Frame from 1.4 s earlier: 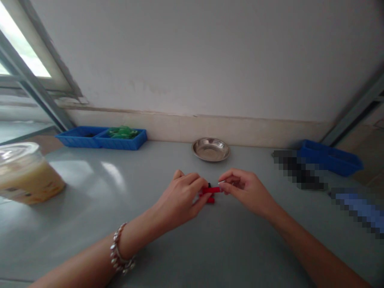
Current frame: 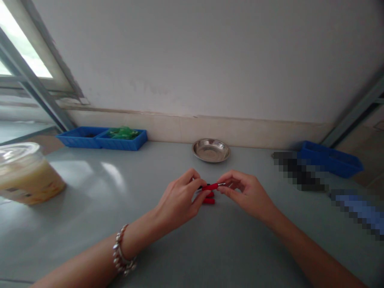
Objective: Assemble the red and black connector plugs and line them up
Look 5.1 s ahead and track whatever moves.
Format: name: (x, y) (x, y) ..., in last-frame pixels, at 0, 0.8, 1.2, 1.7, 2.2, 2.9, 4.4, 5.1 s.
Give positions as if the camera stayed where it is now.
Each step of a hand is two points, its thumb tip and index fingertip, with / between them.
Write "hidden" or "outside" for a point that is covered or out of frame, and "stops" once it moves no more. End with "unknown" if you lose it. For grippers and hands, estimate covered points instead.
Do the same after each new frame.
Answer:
red connector plug: (210, 187) (209, 190) (210, 190) (209, 186) (209, 186) (211, 187) (213, 216) (213, 215)
red connector plug: (208, 202) (208, 202) (208, 202) (208, 202) (208, 202) (208, 202) (208, 201) (209, 188)
small metal connector tip: (221, 185) (219, 188) (219, 186) (219, 185) (221, 184) (222, 186) hidden (224, 212)
left hand: (206, 191)/(208, 188) (208, 192)/(209, 191) (206, 192)/(208, 190) (205, 188)/(207, 187) (204, 188)/(206, 190) (204, 189)/(207, 189) (203, 203)/(205, 202) (205, 192)/(205, 190)
right hand: (219, 188)/(218, 186) (218, 186)/(219, 194) (216, 186)/(225, 199) (217, 187)/(219, 193) (218, 189)/(220, 186) (217, 189)/(219, 189) (220, 223)/(219, 212) (234, 194)/(235, 191)

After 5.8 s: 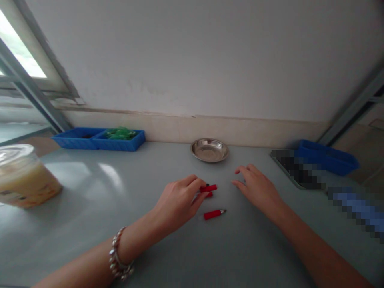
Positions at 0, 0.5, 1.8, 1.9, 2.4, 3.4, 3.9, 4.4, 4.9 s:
red connector plug: (209, 189) (209, 189) (208, 187) (208, 187) (208, 188) (208, 188) (209, 188) (209, 193) (214, 202)
small metal connector tip: hidden hidden (219, 185) (219, 185) (220, 186) (219, 186) (219, 186) (220, 191) (221, 195)
right hand: (236, 180)/(237, 175) (236, 183)/(236, 186) (217, 189)/(218, 187) (217, 189)/(219, 186) (217, 190)/(215, 187) (216, 185)/(214, 188) (215, 189)/(215, 186) (217, 194)/(216, 195) (222, 203)/(220, 203)

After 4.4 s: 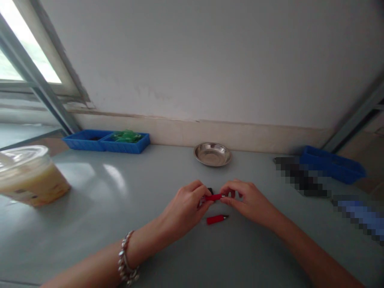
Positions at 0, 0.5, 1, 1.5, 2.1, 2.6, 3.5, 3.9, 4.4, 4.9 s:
red connector plug: (213, 198) (217, 207) stops
small metal connector tip: (224, 196) (224, 200) (225, 205) stops
small metal connector tip: hidden hidden hidden (249, 192) (224, 189) (226, 192) (225, 193) (225, 193) hidden hidden
left hand: (210, 202)/(211, 202) (206, 195)/(207, 195) (201, 200)/(206, 199) (203, 202)/(204, 199) (206, 196)/(209, 197) (208, 200)/(211, 198) stops
right hand: (221, 199)/(220, 200) (225, 208)/(223, 208) (252, 180)/(256, 180) (250, 194)/(249, 194) (225, 192)/(225, 190) (223, 196)/(225, 194) (224, 192)/(224, 204) (223, 195)/(225, 201) (222, 196)/(224, 203) (223, 195)/(221, 198)

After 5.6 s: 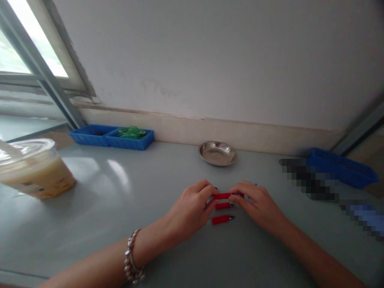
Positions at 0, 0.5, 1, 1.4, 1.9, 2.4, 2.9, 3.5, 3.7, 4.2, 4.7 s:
red connector plug: (223, 196) (230, 193) (226, 201) (221, 203) stops
black connector plug: hidden (211, 194) (211, 194) (214, 192) (218, 190) (221, 193) stops
left hand: (215, 201)/(218, 200) (208, 190)/(210, 185) (203, 196)/(207, 193) (205, 194)/(210, 190) (209, 192)/(216, 188) (212, 195)/(219, 192) (214, 198)/(216, 194) stops
right hand: (229, 197)/(227, 202) (236, 191)/(235, 194) (233, 200)/(230, 200) (232, 200)/(227, 199) (255, 191)/(262, 194) (231, 195)/(232, 194) (229, 196)/(230, 194) (229, 199)/(228, 195) (229, 197)/(227, 196) stops

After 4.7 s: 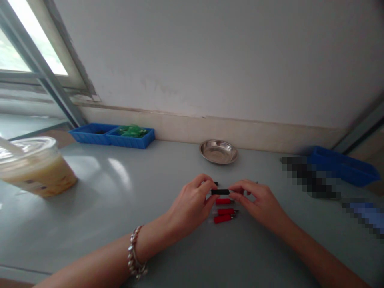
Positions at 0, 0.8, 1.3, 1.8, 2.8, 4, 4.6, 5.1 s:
black connector plug: (216, 183) (216, 183) (216, 183) (211, 185) (217, 180) (223, 188) stops
small metal connector tip: (257, 182) (257, 182) hidden hidden (246, 178) (233, 187) stops
left hand: (213, 197)/(217, 193) (213, 198)/(217, 194) (215, 198)/(217, 195) (214, 188)/(216, 178) (211, 184)/(211, 180) (215, 192)/(216, 190) stops
right hand: (231, 193)/(229, 196) (230, 194)/(228, 198) (229, 196)/(229, 196) (233, 189)/(231, 189) (245, 179)/(245, 180) (233, 186)/(230, 192) (232, 189)/(231, 187) (232, 191)/(232, 189)

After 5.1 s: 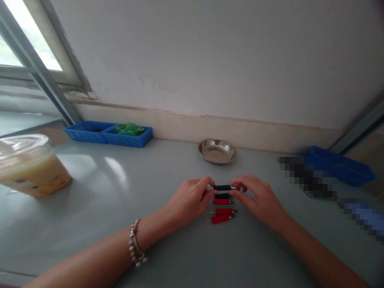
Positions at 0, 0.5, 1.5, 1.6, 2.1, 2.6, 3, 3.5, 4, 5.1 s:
red connector plug: (220, 219) (220, 219) (220, 219) (220, 218) (218, 206) (218, 206) (217, 207) (219, 208) (219, 203) (221, 193)
red connector plug: (223, 212) (223, 212) (223, 212) (223, 212) (221, 202) (222, 201) (221, 198) (221, 193) (210, 176) (210, 176)
red connector plug: (221, 202) (221, 202) (221, 202) (221, 202) (220, 196) (215, 173) stops
black connector plug: (222, 196) (222, 196) (222, 196) (222, 196) (221, 190) (218, 169) stops
black connector plug: (223, 188) (223, 189) (227, 191) (227, 191) (222, 185) (217, 167) stops
small metal connector tip: (231, 217) (231, 217) (231, 217) (231, 216) (229, 206) (229, 206) (229, 207) (229, 209) (229, 201) (232, 192)
small metal connector tip: (235, 211) (235, 211) (235, 211) (235, 211) (233, 202) (232, 203) (227, 195) (222, 185) (218, 177) (218, 177)
small metal connector tip: (231, 202) (231, 202) (231, 202) (231, 202) (230, 197) (223, 174) stops
small metal connector tip: (231, 196) (231, 196) (231, 196) (231, 196) (230, 191) (226, 171) stops
small metal connector tip: (233, 187) (234, 188) hidden hidden (231, 186) (225, 167) stops
left hand: (213, 192)/(214, 189) (214, 193)/(215, 191) (223, 230)/(230, 197) (222, 224)/(229, 196) (218, 206)/(220, 187) (218, 209)/(221, 202) (218, 211)/(217, 205) (215, 212)/(215, 208) (217, 206)/(215, 205) (215, 194)/(211, 199)
right hand: (230, 191)/(230, 189) (231, 190)/(231, 195) (233, 188)/(228, 187) (233, 187)/(228, 185) (236, 186)/(231, 185) (231, 197)/(230, 203) (227, 206)/(222, 208) (229, 197)/(222, 195) (229, 195)/(222, 187) (230, 196)/(227, 194)

